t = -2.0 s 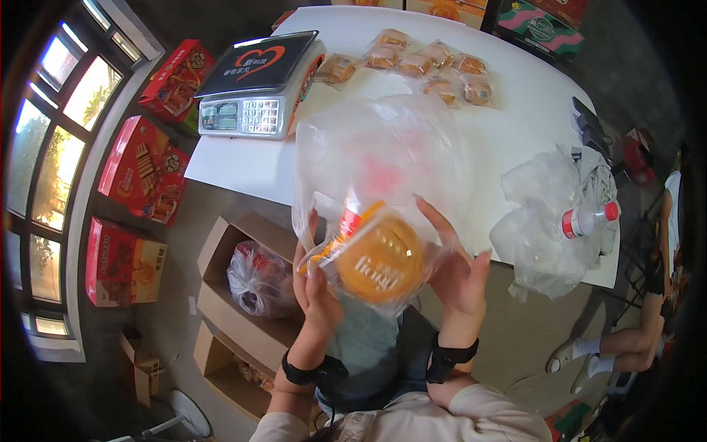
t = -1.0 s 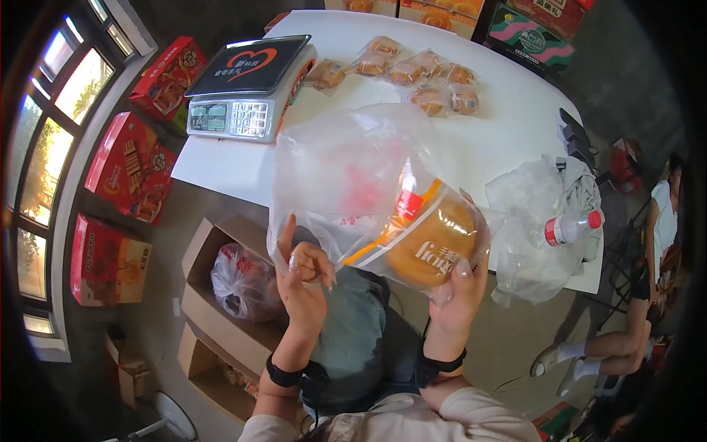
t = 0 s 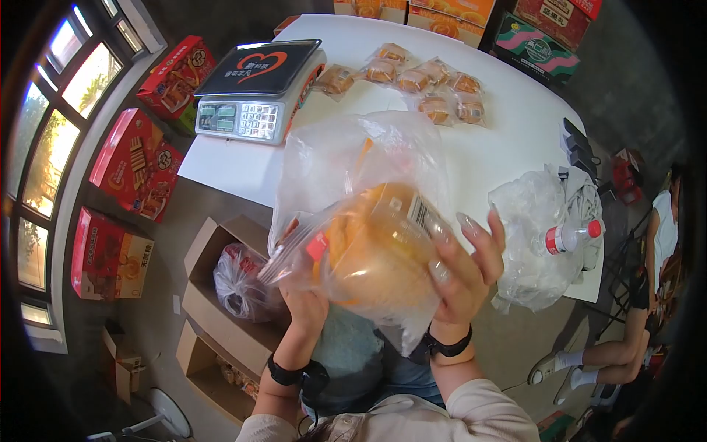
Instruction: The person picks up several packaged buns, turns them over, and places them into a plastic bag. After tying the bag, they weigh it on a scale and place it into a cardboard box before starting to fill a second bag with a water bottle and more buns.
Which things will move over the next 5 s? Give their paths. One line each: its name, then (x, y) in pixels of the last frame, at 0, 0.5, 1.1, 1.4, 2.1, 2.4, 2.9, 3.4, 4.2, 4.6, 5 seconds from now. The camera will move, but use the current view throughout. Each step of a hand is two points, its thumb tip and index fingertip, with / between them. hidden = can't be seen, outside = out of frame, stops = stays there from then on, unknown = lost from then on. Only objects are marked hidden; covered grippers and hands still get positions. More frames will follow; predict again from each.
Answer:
translucent plastic bag with red print: (359, 166) (348, 177) (341, 177) (341, 177) (341, 177) (348, 178) (359, 157) (366, 168) (350, 163) (355, 165) (367, 162)
packaged bun: (370, 252) (397, 223) (387, 245) (394, 249) (404, 285) (364, 280) (373, 194) (379, 164) stops
packaged bun: (434, 108) (434, 108) (434, 108) (434, 108) (434, 108) (434, 108) (434, 108) (434, 108) (430, 109) (443, 112) (474, 155)
left hand: (326, 258)/(304, 227) (289, 261)/(296, 229) (246, 263)/(229, 257) (331, 250)/(315, 209) (322, 216)/(331, 187) (328, 179)/(327, 176) (351, 176)/(347, 173) (350, 194)/(348, 181) (383, 239)/(385, 225) (384, 244)/(382, 232) (401, 217)/(380, 163)
right hand: (402, 273)/(425, 259) (427, 228)/(428, 193) (417, 235)/(410, 205) (417, 249)/(420, 206) (425, 269)/(406, 240) (381, 260)/(371, 241) (377, 188)/(381, 174) (394, 226)/(398, 200) (423, 130)/(423, 96) (439, 116)/(460, 95) (503, 178)/(495, 146)

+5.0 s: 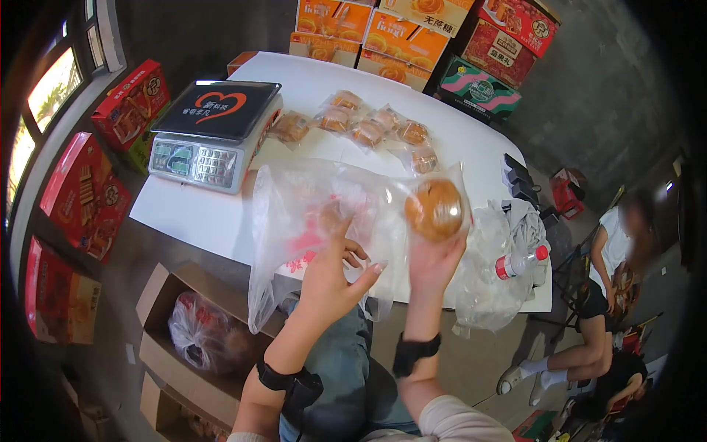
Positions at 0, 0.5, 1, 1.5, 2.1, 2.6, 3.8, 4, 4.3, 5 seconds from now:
packaged bun: (435, 209) (402, 263) (398, 268) (400, 264) (374, 286) (383, 294) (368, 270) (366, 266) (366, 265) (399, 284)
left hand: (377, 270)/(354, 222) (385, 302)/(341, 239) (389, 317)/(343, 244) (365, 305)/(341, 239) (338, 288)/(355, 270) (375, 317)/(355, 251) (369, 315)/(316, 241) (378, 314)/(306, 236) (380, 308)/(304, 235) (362, 355)/(329, 252)
right hand: (464, 228)/(454, 199) (435, 298)/(423, 252) (388, 307)/(432, 261) (402, 285)/(424, 260) (416, 265)/(382, 284) (428, 267)/(392, 276) (372, 329)/(406, 280) (372, 324)/(419, 263) (379, 316)/(399, 261) (406, 307)/(430, 286)

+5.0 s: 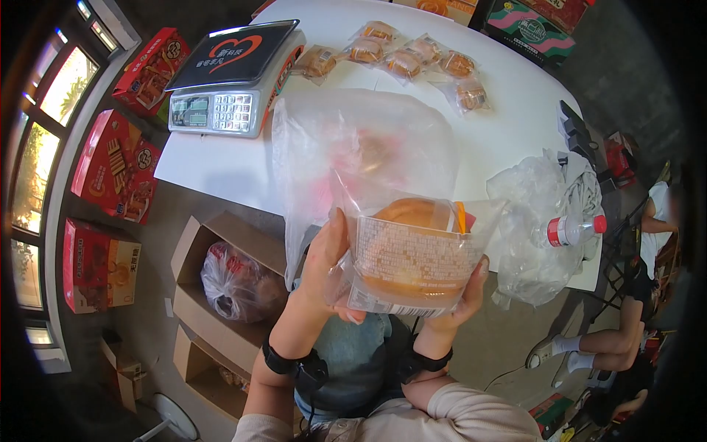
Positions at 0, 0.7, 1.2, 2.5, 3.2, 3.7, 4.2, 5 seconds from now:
translucent plastic bag with red print: (362, 149) (362, 149) (362, 149) (357, 164) (354, 161) stops
packaged bun: (414, 252) (377, 227) (426, 214) (402, 279) (402, 179) (412, 155) stops
packaged bun: (471, 95) (471, 95) (471, 95) (471, 95) (471, 95) (471, 95) (455, 85) (454, 110)
left hand: (360, 339)/(329, 200) (360, 278)/(305, 186) (356, 250)/(330, 187) (314, 226)/(301, 221) (323, 210)/(316, 214) (357, 237)/(348, 234) (353, 242)/(344, 242) (320, 221)/(308, 198)
right hand: (430, 278)/(463, 256) (388, 283)/(435, 220) (417, 257)/(447, 207) (439, 250)/(404, 227) (394, 206)/(407, 199) (425, 209)/(407, 203) (444, 93)/(450, 98) (450, 124)/(452, 97)

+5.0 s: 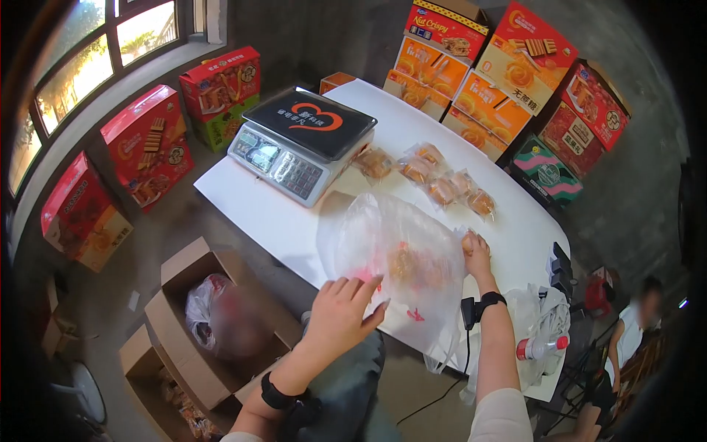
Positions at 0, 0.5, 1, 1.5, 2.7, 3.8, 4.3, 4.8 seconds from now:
packaged bun: (470, 242) (488, 239) (436, 317) (387, 309) (410, 308) (414, 310) (422, 316) (431, 330)
right hand: (462, 252)/(471, 230) (479, 247)/(495, 227) (494, 327)/(469, 286) (418, 330)/(400, 297) (416, 336)/(440, 300) (421, 335)/(442, 299) (430, 339)/(456, 299) (446, 358)/(472, 311)

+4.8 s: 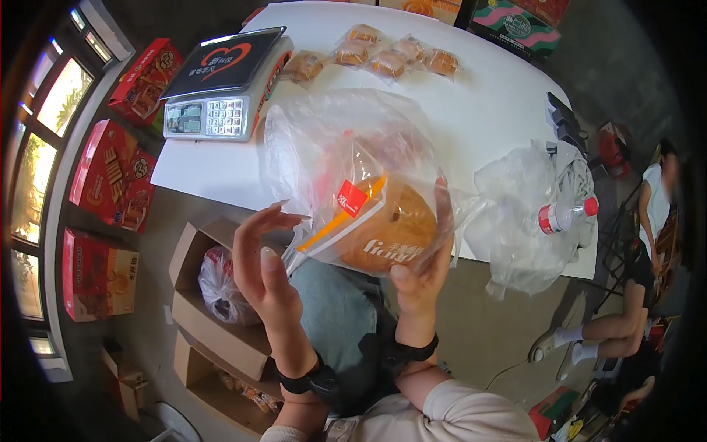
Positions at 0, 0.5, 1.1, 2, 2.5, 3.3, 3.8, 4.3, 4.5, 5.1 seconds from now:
packaged bun: (384, 227) (371, 225) (414, 221) (412, 265) (366, 216) (395, 151) (395, 151) hidden hidden hidden
packaged bun: (388, 64) (388, 64) (388, 64) (388, 64) (388, 64) (388, 64) (388, 64) (381, 66) (380, 45) (423, 185)
left hand: (266, 251)/(275, 210) (310, 255)/(297, 212) (295, 243)/(297, 223) (292, 247)/(286, 248) (292, 231)/(287, 221) (308, 235)/(290, 213) (275, 226)/(261, 212) (267, 243)/(251, 234) (272, 247)/(255, 234) (297, 246)/(282, 233)
right hand: (393, 268)/(436, 183) (376, 264)/(426, 181) (439, 257)/(455, 198) (428, 256)/(412, 256) (385, 211)/(371, 217) (374, 236)/(364, 222) (415, 18)/(418, 18) (384, 81)/(385, 50) (375, 53)/(389, 31) (472, 218)/(420, 170)

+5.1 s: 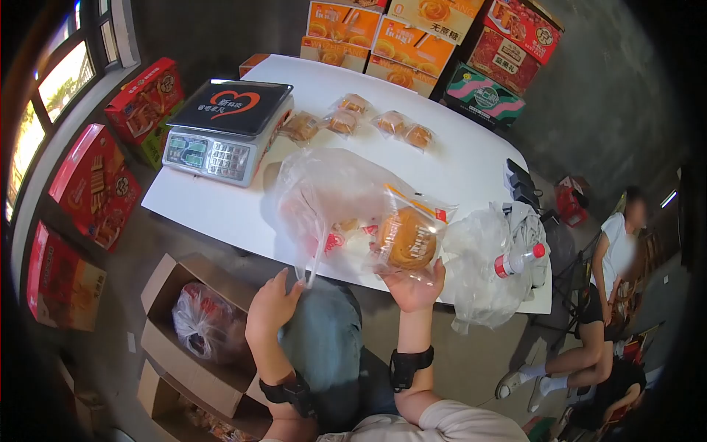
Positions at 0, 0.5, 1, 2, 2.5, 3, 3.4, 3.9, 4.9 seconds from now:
packaged bun: (409, 238) (411, 241) (410, 245) (417, 247) (418, 247) (384, 242) (379, 221) stops
packaged bun: (300, 127) (300, 127) (300, 127) (300, 127) (300, 127) (300, 127) (300, 127) (300, 127) (314, 116)
left hand: (300, 283)/(282, 273) (300, 284)/(281, 272) (301, 279)/(284, 267) (326, 284)/(298, 246) (339, 274)/(329, 251) (360, 279)/(343, 249) (340, 267)/(326, 255) (266, 276)/(251, 277) (249, 280)/(237, 279)
right hand: (444, 260)/(405, 227) (444, 261)/(409, 228) (443, 264)/(409, 231) (446, 271)/(415, 232) (448, 271)/(420, 233) (384, 259)/(398, 227) (381, 234)/(386, 208) (343, 157)/(343, 143) (309, 112)/(315, 111)

